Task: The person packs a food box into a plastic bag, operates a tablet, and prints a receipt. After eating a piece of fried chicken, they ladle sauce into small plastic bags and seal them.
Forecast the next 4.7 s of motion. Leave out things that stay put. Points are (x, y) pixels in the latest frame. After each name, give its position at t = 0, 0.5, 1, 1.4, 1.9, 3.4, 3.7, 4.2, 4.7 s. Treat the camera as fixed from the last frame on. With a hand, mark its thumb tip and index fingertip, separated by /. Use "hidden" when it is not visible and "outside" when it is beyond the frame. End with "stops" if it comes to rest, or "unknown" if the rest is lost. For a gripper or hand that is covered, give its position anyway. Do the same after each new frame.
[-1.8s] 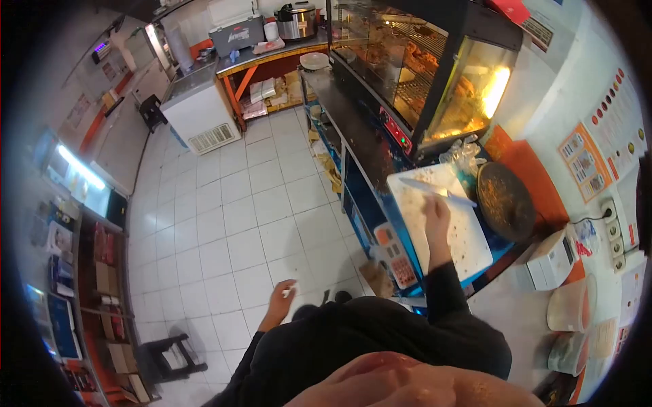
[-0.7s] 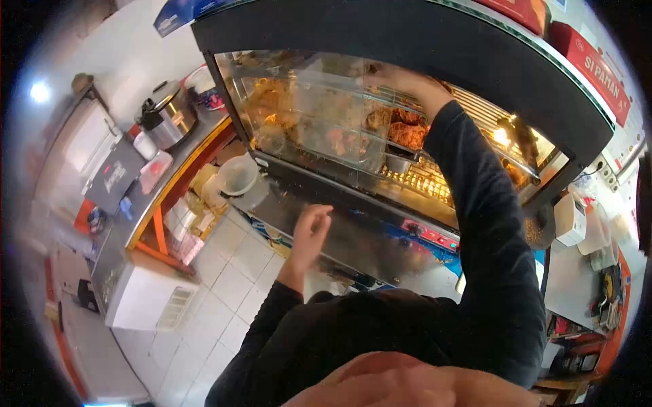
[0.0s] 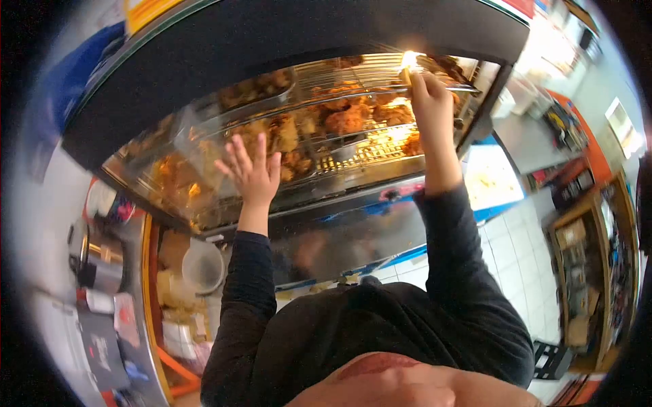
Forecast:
sliding glass door of food warmer: (229, 151) (362, 138) (465, 140) (527, 152) hidden hidden hidden hidden hidden
small piece of fried chicken: (406, 76) (466, 309) hidden hidden hidden hidden hidden hidden hidden
right hand: (412, 78)/(409, 87) (482, 296)/(470, 294) (576, 274)/(566, 272) (551, 258)/(546, 268) (538, 289)/(536, 296) (582, 142)/(582, 143) (577, 144)/(576, 143) (587, 132)/(586, 133) (588, 139)/(586, 138)

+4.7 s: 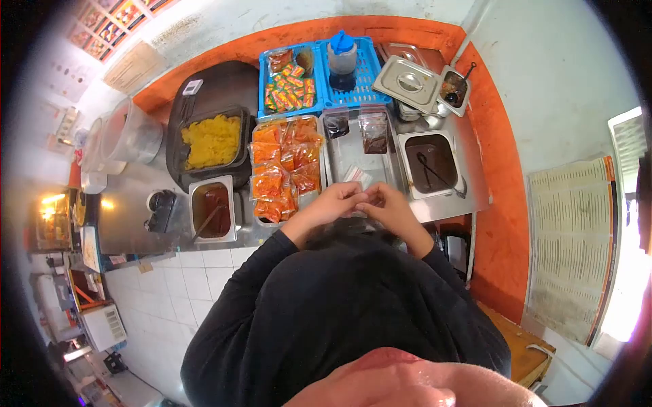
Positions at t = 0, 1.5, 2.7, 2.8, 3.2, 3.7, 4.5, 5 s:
small clear zip bag: (362, 196) (376, 177) (412, 134) (417, 136) (429, 144) (430, 149) (433, 172) (430, 170)
black sauce ladle: (433, 173) (438, 176) (452, 179) (460, 179) (480, 165) (476, 171) (450, 201) (447, 203)
left hand: (365, 195)/(360, 203) (384, 195)/(382, 157) (420, 149)/(417, 119) (423, 149)/(423, 121) (434, 155)/(435, 128) (437, 157)/(436, 133) (442, 166)/(447, 165) (437, 165)/(436, 164)
right hand: (362, 204)/(365, 195) (449, 194)/(451, 192) (470, 214)/(462, 208) (478, 217)/(470, 210) (503, 209)/(493, 202) (497, 208)/(493, 201) (468, 219)/(468, 216) (462, 217)/(461, 215)

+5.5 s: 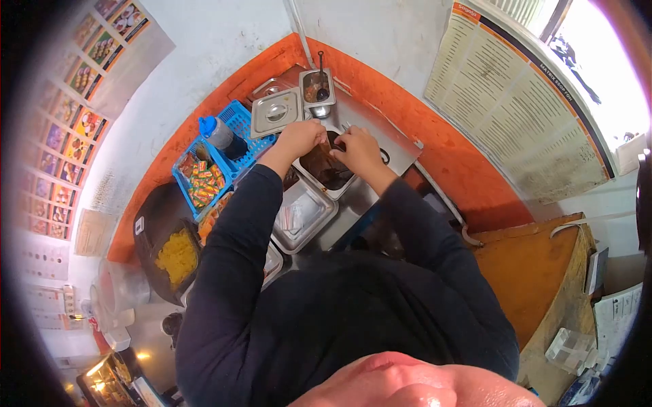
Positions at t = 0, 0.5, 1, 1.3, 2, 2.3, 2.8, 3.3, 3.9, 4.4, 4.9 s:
small clear zip bag: (322, 153) (320, 146) (327, 148) (382, 164) hidden hidden hidden hidden hidden hidden hidden
small clear zip bag: hidden hidden hidden hidden hidden (272, 214) (287, 219) (293, 225) (280, 202) (281, 208) (287, 204)
left hand: (320, 139)/(320, 140) (300, 140)/(289, 121) (286, 162)/(278, 148) (279, 179)/(273, 165) (261, 199)/(252, 184) (214, 240)/(204, 231) (219, 279)/(210, 272) (260, 233)/(259, 220) (280, 216)/(285, 214) (277, 208)/(279, 212) (288, 212)/(282, 219)
right hand: (336, 150)/(340, 145) (332, 142)/(333, 140) (337, 142)/(338, 140) (400, 166)/(403, 162) (420, 184)/(422, 181) (304, 198)/(309, 198) (286, 217)/(287, 217) (289, 221)/(289, 220) (283, 204)/(285, 201) (288, 216)/(291, 204) (295, 214)/(300, 213)

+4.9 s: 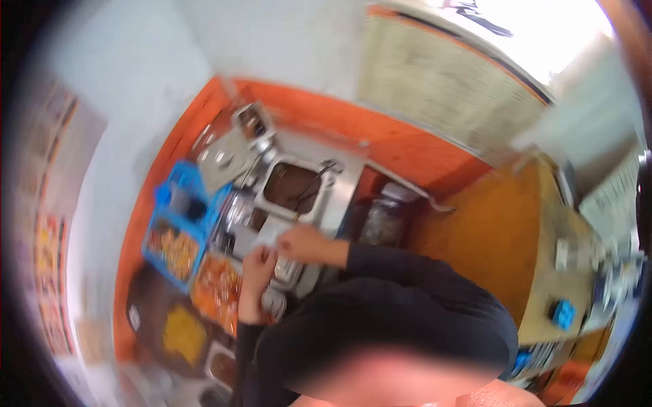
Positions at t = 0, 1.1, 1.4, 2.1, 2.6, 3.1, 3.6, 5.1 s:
small clear zip bag: (271, 244) (260, 245) (249, 248) (247, 219) (253, 190) (268, 186) (271, 183) (423, 395)
black sauce ladle: (310, 187) (304, 189) (304, 193) (298, 198) (310, 176) (307, 162) (298, 174) hidden
left hand: (274, 251)/(270, 260) (279, 244)/(253, 227) (268, 244)/(239, 235) (262, 217)/(238, 205) (268, 190)/(245, 177) (279, 185)/(259, 171) (284, 182)/(263, 169) (413, 392)/(429, 369)
right hand: (282, 251)/(286, 248) (323, 159)/(329, 156) (318, 176)/(317, 179) (331, 196)/(323, 197) (352, 180)/(345, 179) (360, 169)/(350, 168) (341, 179)/(335, 175) (419, 384)/(418, 380)

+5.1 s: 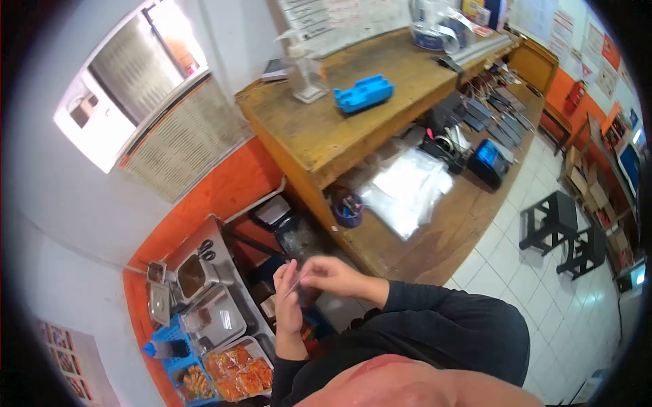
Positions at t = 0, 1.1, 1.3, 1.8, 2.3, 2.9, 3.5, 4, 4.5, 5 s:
small clear zip bag: (297, 284) (513, 202) (480, 188) (482, 183) (504, 145) (509, 142) (512, 111) (541, 182) (496, 340) (368, 388)
plastic bag with food box and receipt: (433, 33) (433, 33) (433, 33) (424, 22) (473, 4) (450, 13) hidden hidden hidden hidden
left hand: (292, 290)/(295, 265) (509, 197)/(506, 196) (483, 187)/(480, 186) (489, 183)/(489, 183) (511, 140)/(506, 142) (515, 135)/(511, 140) (518, 106)/(516, 108) (548, 181)/(545, 182) (503, 354)/(496, 352) (373, 390)/(370, 392)
right hand: (304, 281)/(303, 280) (529, 185)/(522, 190) (501, 90)/(494, 77) outside outside outside (524, 68)/(516, 60) (547, 171)/(545, 172) (502, 338)/(499, 342) (371, 387)/(367, 389)

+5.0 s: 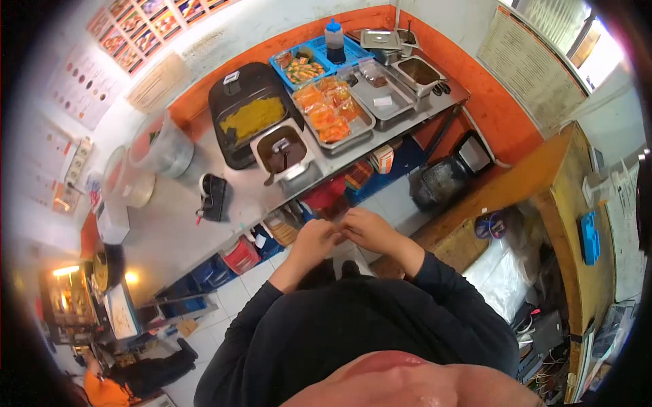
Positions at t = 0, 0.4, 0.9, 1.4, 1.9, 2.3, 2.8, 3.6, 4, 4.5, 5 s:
small clear zip bag: (339, 230) (356, 148) (385, 78) (377, 73) (377, 73) (377, 73) (377, 73) (377, 73) (377, 73) (377, 73) hidden
small clear zip bag: (383, 101) (383, 101) (383, 101) (386, 102) (378, 93) (382, 87) (392, 87) (406, 77) (407, 78) (390, 71) (401, 52)
black sauce ladle: hidden hidden (430, 76) (430, 76) (430, 76) (430, 76) (430, 76) (430, 76) (432, 77) (417, 88) (425, 76)
left hand: (339, 234)/(336, 231) (353, 144)/(351, 144) (384, 71)/(380, 71) (382, 104)/(380, 102) (372, 89)/(371, 93) (377, 87)/(378, 91) (389, 83)/(390, 88) (411, 84)/(407, 74) (409, 88)/(404, 72) (397, 79)/(384, 64) (406, 58)/(396, 46)
right hand: (347, 232)/(346, 228) (361, 152)/(360, 147) (429, 115)/(423, 117) (422, 92)/(417, 95) (402, 88)/(399, 90) (386, 88)/(387, 89) (393, 87)/(395, 88) (408, 82)/(401, 77) (443, 72)/(445, 72) (434, 80)/(430, 82) (451, 79)/(446, 80)

